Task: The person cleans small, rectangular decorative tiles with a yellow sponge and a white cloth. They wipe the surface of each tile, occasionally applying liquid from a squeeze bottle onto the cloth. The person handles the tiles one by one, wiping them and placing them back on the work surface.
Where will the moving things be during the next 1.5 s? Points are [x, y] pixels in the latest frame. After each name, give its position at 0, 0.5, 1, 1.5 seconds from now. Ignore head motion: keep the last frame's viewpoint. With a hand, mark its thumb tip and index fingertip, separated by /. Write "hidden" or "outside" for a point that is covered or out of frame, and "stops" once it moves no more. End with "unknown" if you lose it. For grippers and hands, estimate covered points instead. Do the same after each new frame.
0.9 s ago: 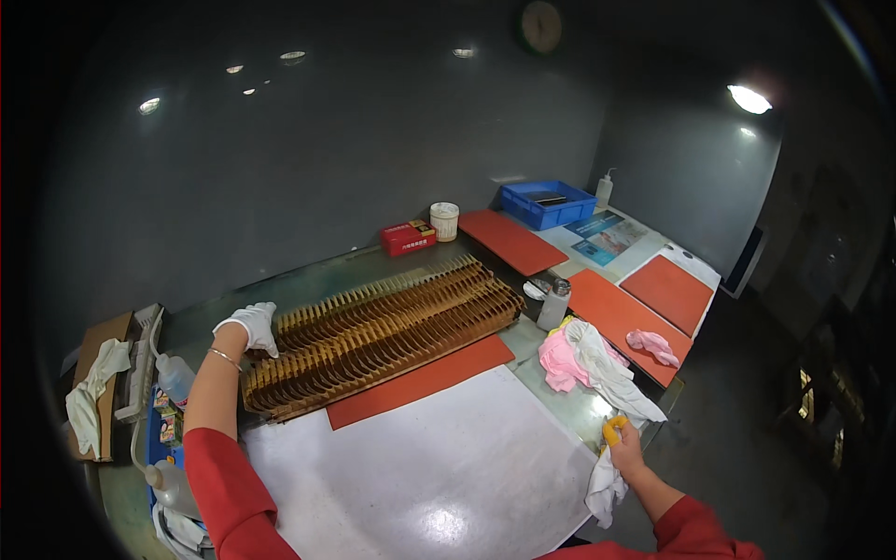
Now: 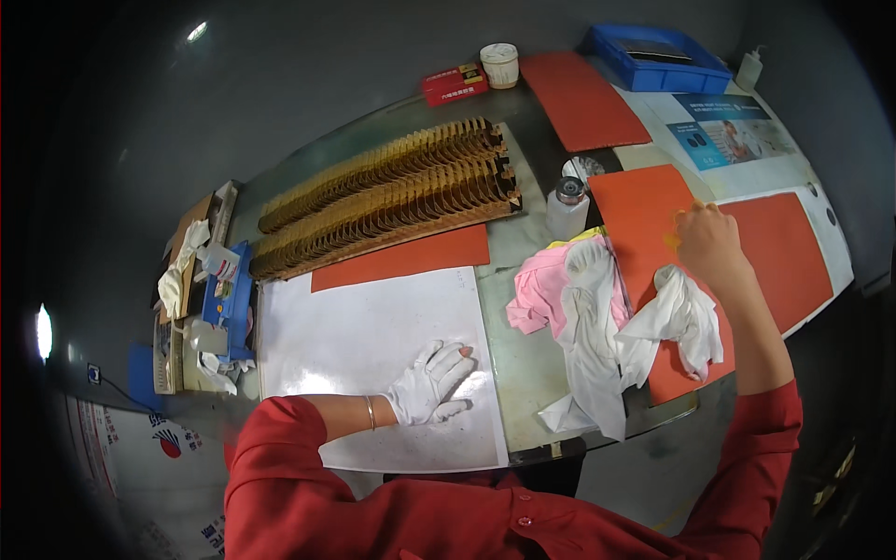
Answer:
left hand: [467, 405]/[471, 364] [468, 378]/[460, 340] [395, 313]/[399, 305] [330, 257]/[345, 234]
right hand: [673, 234]/[674, 225] [535, 167]/[534, 179] [541, 168]/[531, 182] [504, 158]/[495, 159]

